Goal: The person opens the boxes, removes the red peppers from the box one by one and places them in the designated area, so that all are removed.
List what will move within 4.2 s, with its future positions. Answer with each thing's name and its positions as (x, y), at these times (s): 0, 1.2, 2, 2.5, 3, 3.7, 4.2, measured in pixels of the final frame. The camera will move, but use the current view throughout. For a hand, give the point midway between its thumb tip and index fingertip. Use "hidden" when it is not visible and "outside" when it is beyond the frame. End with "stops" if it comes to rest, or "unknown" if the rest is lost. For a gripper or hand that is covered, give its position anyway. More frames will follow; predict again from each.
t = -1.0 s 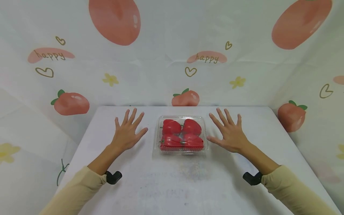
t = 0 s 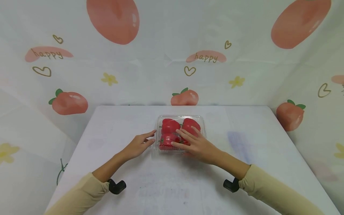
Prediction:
right hand: (177, 151) (166, 155) (164, 155) (162, 153) stops

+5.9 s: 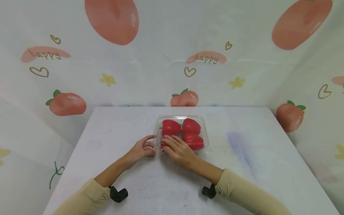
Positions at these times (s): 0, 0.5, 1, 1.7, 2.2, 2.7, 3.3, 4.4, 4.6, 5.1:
right hand: (162, 153) (163, 153) (178, 142) (192, 139) (195, 139) (196, 140) (196, 141) (199, 140) (199, 137) (203, 120)

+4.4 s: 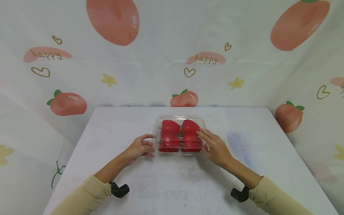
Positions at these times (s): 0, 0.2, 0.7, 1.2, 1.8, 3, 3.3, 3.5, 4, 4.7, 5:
left hand: (153, 143) (153, 143) (153, 145) (154, 149) (155, 153) stops
right hand: (199, 140) (199, 137) (202, 120) (208, 105) (203, 106) (203, 115) (203, 117) (204, 118) (198, 134) (198, 151) (196, 151)

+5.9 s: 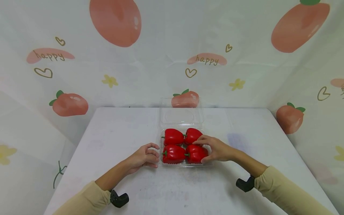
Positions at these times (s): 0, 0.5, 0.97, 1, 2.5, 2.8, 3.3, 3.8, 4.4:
red bell pepper: (197, 154) (197, 153) (197, 152) (197, 152) (225, 129) (231, 126) (238, 130) (243, 135) (244, 134)
right hand: (195, 155) (195, 155) (195, 154) (195, 154) (227, 127) (234, 124) (240, 128) (245, 133) (247, 133)

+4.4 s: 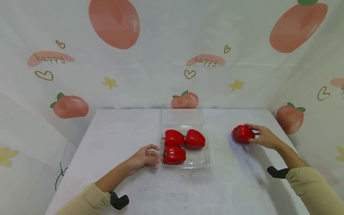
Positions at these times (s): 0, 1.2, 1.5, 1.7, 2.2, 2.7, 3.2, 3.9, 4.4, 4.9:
red bell pepper: (195, 139) (195, 139) (195, 139) (195, 139) (195, 139) (195, 139) (197, 138) (203, 135) (213, 130) (221, 126)
right hand: (246, 133) (219, 129) (207, 133) (199, 137) (193, 140) (193, 139) (196, 138) (202, 135) (212, 129) (222, 125)

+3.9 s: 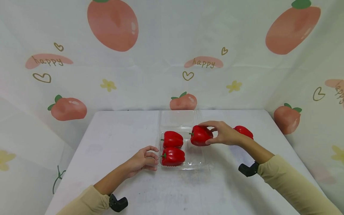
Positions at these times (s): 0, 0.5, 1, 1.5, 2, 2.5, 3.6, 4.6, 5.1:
red bell pepper: (202, 136) (211, 130) (219, 127) (220, 130) stops
red bell pepper: (173, 157) (173, 157) (173, 157) (173, 157) (173, 157) (173, 157) (173, 157) (173, 157) (180, 153)
right hand: (201, 136) (211, 130) (220, 126) (221, 129) (221, 130) (214, 128) (174, 158) (172, 157) (180, 154)

